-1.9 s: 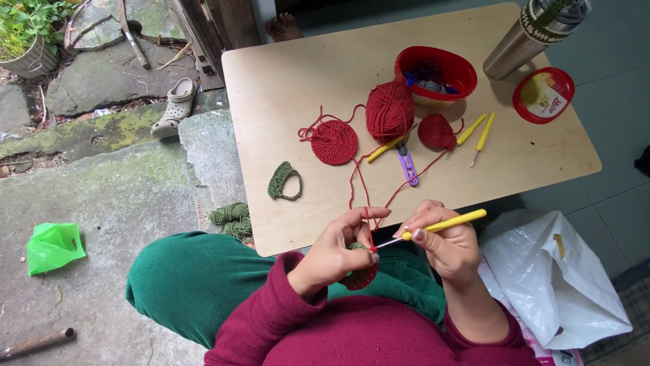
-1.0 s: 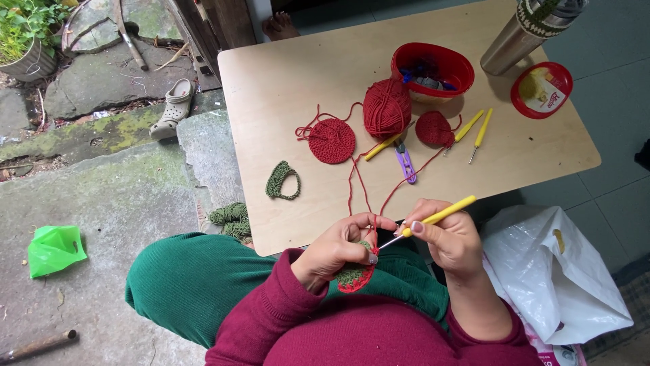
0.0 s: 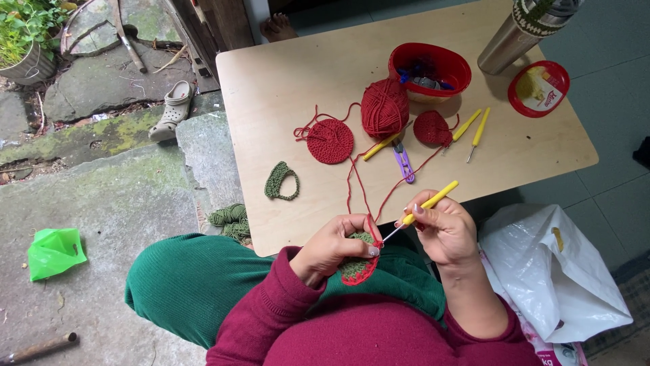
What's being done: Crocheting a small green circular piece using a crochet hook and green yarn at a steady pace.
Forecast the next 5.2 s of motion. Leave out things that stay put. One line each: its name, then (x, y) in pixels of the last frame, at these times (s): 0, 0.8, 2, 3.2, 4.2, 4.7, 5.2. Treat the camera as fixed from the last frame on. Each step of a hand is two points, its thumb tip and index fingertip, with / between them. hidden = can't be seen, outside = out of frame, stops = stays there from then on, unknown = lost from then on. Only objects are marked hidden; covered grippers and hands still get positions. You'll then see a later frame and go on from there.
yellow-handled crochet hook: (420, 210) (423, 214) (416, 218) (429, 227) (456, 184) (434, 181) (428, 190)
green crochet piece with red edging: (359, 262) (367, 260) (372, 258) (372, 251) (399, 205) (378, 208) (371, 212)
loose red yarn strand: (354, 186) (353, 185) (352, 186) (353, 183) (362, 157) stops
left hand: (379, 256)/(382, 242) (374, 250)/(370, 230) (372, 249)/(366, 241) (379, 234)/(371, 224) (411, 192)/(407, 181) (389, 196)/(387, 181) (382, 202)/(374, 145)
right hand: (416, 209)/(410, 209) (413, 218)/(406, 220) (410, 220)/(405, 221) (409, 227)/(406, 220) (450, 181)/(444, 178) (429, 175)/(423, 174) (423, 188)/(417, 183)

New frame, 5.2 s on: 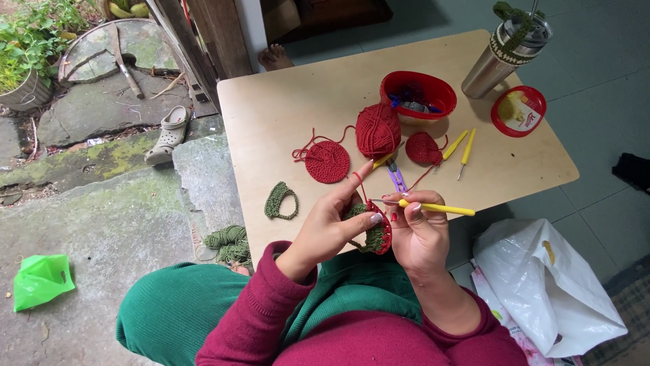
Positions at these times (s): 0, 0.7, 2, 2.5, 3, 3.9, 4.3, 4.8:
yellow-handled crochet hook: (422, 206) (426, 216) (455, 221) (421, 217) (404, 229) (411, 224) (413, 220) (404, 224)
green crochet piece with red edging: (370, 229) (373, 224) (368, 223) (382, 227) (372, 229) (379, 239) (381, 235) (369, 226)
loose red yarn strand: (359, 181) (355, 182) (359, 195) (349, 184) (336, 187) (326, 198) (319, 189) (287, 211)
left hand: (380, 219)/(370, 165) (381, 223)/(367, 163) (384, 222)/(380, 177) (383, 217)/(345, 157) (381, 221)/(315, 154) (327, 182)/(287, 132) (305, 173)/(293, 135) (359, 220)/(357, 179)
right hand: (417, 204)/(412, 200) (418, 215)/(409, 210) (431, 216)/(424, 213) (412, 212)/(396, 202) (383, 223)/(380, 230) (387, 227)/(384, 232) (389, 221)/(387, 226) (380, 218)/(379, 229)

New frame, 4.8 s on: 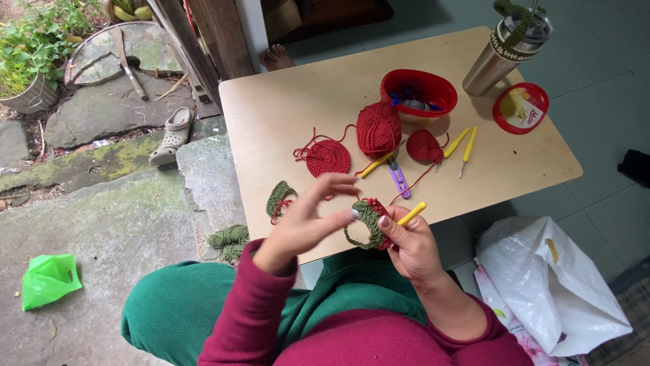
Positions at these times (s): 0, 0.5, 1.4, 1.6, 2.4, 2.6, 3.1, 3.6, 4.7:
yellow-handled crochet hook: (403, 222) (405, 226) (448, 226) (445, 226) (443, 228) (442, 228) (439, 230) (436, 232) (427, 228)
green crochet piece with red edging: (369, 224) (369, 229) (364, 236) (365, 239) (362, 242) (359, 243) (357, 246) (353, 249) (380, 239)
left hand: (357, 217)/(356, 176) (373, 217)/(373, 202) (365, 211)/(370, 200) (367, 213)/(373, 203) (369, 210)/(372, 210) (369, 209)/(371, 211) (372, 212)/(372, 215) (376, 216)/(376, 220) (382, 230)/(383, 215)
right hand: (379, 216)/(379, 226) (385, 220)/(383, 237) (436, 224)/(420, 217) (430, 223)/(417, 217) (424, 224)/(414, 219) (423, 225)/(413, 219) (420, 227)/(411, 223) (419, 230)/(406, 228) (415, 225)/(412, 219)

